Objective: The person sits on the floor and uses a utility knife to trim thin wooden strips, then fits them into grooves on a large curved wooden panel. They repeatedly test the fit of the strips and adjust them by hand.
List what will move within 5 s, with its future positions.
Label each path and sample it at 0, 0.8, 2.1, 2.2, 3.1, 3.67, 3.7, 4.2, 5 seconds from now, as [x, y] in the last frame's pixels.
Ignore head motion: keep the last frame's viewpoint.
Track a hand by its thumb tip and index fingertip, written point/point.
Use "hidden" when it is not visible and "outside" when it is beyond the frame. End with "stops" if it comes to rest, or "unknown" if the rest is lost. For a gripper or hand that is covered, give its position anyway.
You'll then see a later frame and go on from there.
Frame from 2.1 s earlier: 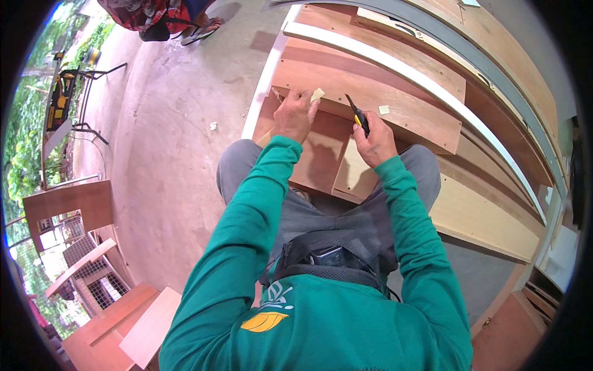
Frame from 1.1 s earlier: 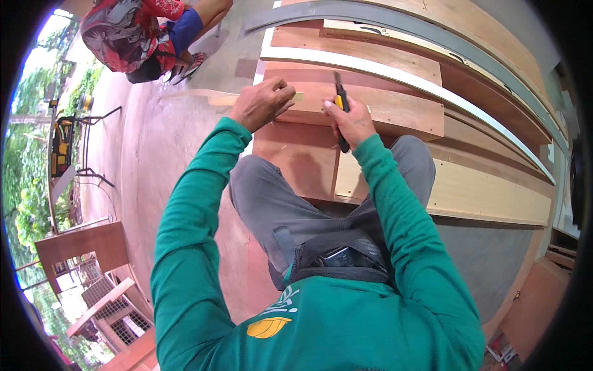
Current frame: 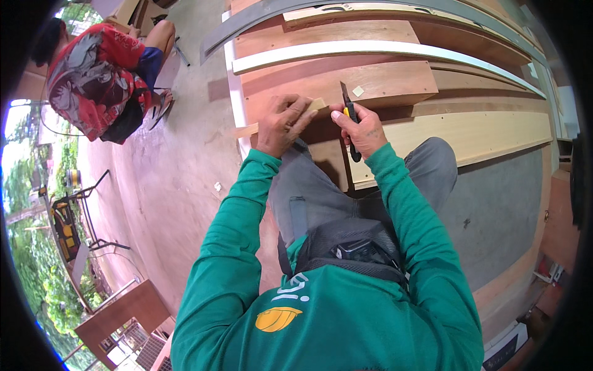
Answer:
black and yellow utility knife: [350, 117] [328, 95] [319, 91] [318, 91] [323, 95] [364, 127] [361, 128] [334, 121] [343, 121]
thin light wood strip: [276, 121] [252, 122] [260, 115] [253, 116] [260, 118] stops
thin light wood strip: [276, 121] [250, 121] [259, 114] [251, 116] [254, 119] [259, 121] stops
left hand: [309, 114]/[308, 100] [300, 110]/[302, 99] [270, 111]/[269, 94] [295, 108]/[296, 96] [311, 108]/[312, 100] stops
right hand: [333, 114]/[332, 112] [315, 100]/[326, 105] [308, 101]/[325, 105] [310, 102]/[325, 105] [316, 104]/[330, 105] [349, 117]/[358, 113] [351, 122]/[357, 119] [329, 122]/[333, 122] [330, 118]/[334, 112]

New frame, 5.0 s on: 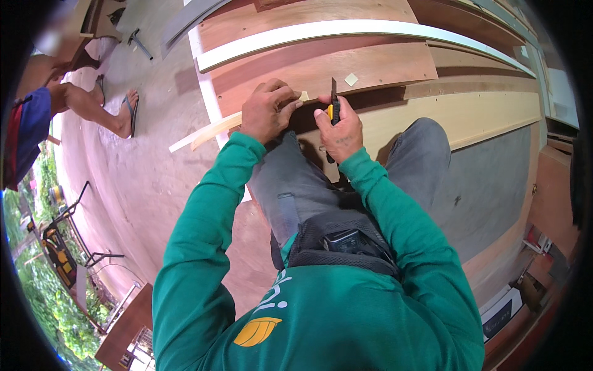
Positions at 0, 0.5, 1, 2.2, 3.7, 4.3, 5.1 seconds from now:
black and yellow utility knife: [334, 113] [321, 103] [324, 103] [331, 100] [329, 99] [329, 100] [337, 113]
right hand: [318, 111]/[322, 102] [308, 104]/[309, 100] [309, 103]/[310, 100] [314, 99]/[313, 99] [312, 100]/[307, 97] [313, 101]/[309, 97] [330, 112]/[326, 113]

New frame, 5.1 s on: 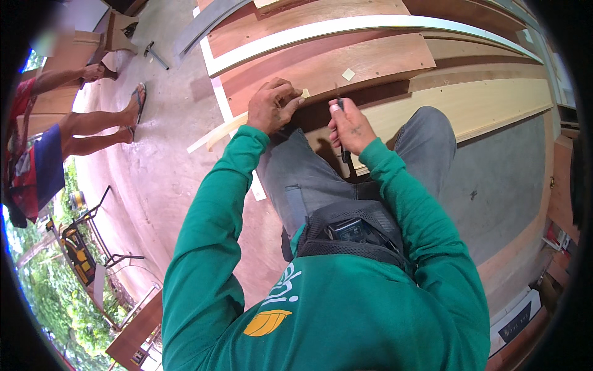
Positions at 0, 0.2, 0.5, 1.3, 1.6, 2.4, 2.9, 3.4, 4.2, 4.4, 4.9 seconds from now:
black and yellow utility knife: [340, 109] [333, 108] [330, 96] [331, 99] [332, 100] [328, 96] [323, 104] stops
right hand: [332, 108]/[330, 109] [323, 105]/[325, 101] [316, 100]/[315, 96] [316, 103]/[312, 96] [316, 103]/[313, 96] [328, 100]/[333, 105] [322, 110]/[326, 101] stops

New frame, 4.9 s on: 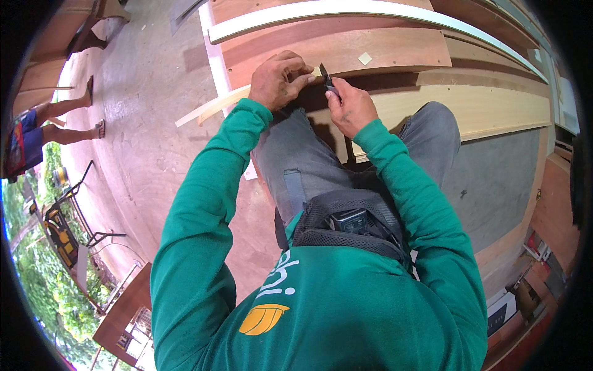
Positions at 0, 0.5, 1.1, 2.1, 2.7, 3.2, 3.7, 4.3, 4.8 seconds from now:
black and yellow utility knife: [330, 85] [328, 85] [325, 81] [334, 95] [326, 89] [323, 90] [322, 93] [320, 89] [318, 89]
right hand: [329, 93]/[332, 87] [327, 95]/[333, 91] [328, 96]/[332, 89] [328, 92]/[327, 104] [320, 92]/[326, 98] [317, 95]/[325, 100] [317, 98]/[325, 105] [314, 95]/[325, 102] [312, 94]/[322, 102]

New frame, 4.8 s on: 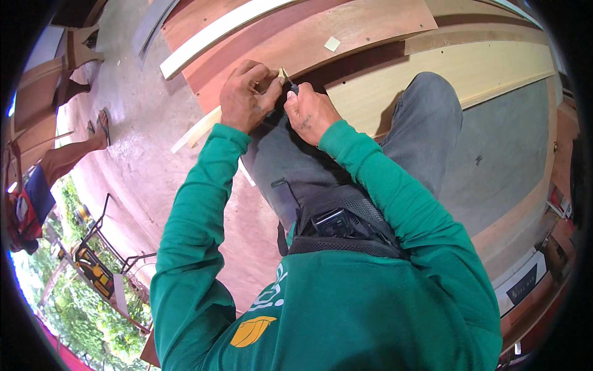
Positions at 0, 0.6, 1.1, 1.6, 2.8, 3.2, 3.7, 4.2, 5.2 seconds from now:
black and yellow utility knife: [293, 87] [296, 91] [303, 81] [293, 84] [305, 87] [299, 83] [296, 84] [339, 97] [516, 174]
thin light wood strip: [222, 113] [222, 112] [222, 111] [223, 111] [223, 110] [224, 109] [226, 108] [225, 109] [498, 315]
thin light wood strip: [220, 111] [219, 111] [219, 110] [219, 110] [219, 110] [219, 109] [221, 108] [220, 110] [513, 349]
left hand: [280, 81]/[271, 80] [280, 80]/[272, 78] [280, 80]/[272, 77] [281, 81]/[272, 77] [280, 80]/[272, 77] [281, 80]/[274, 77] [281, 79]/[272, 75] [278, 74]/[272, 70] [258, 116]/[259, 108]
right hand: [288, 95]/[302, 99] [292, 101]/[306, 103] [297, 89]/[311, 93] [290, 90]/[302, 93] [301, 95]/[314, 99] [292, 88]/[301, 93] [290, 91]/[301, 97] [329, 107]/[336, 115] [511, 176]/[523, 123]

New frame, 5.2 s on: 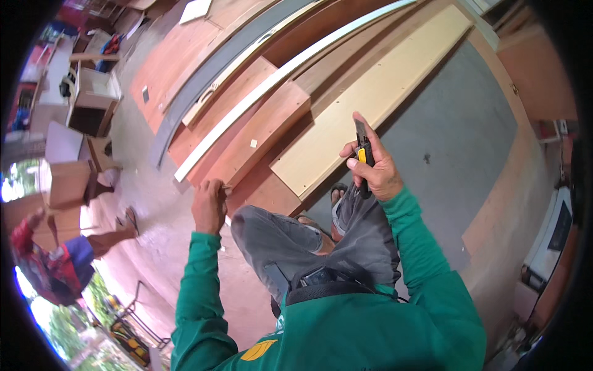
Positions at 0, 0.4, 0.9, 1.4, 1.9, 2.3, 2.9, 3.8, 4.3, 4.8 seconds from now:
black and yellow utility knife: [363, 156] [500, 317] hidden hidden hidden outside outside hidden hidden hidden
thin light wood strip: [303, 227] [479, 274] hidden hidden hidden hidden hidden hidden hidden hidden
thin light wood strip: [311, 239] [517, 294] hidden hidden [499, 369] outside outside hidden hidden hidden
left hand: [224, 190]/[223, 186] [473, 358]/[474, 341] unknown
right hand: [351, 161]/[354, 122] [500, 315]/[491, 288] unknown

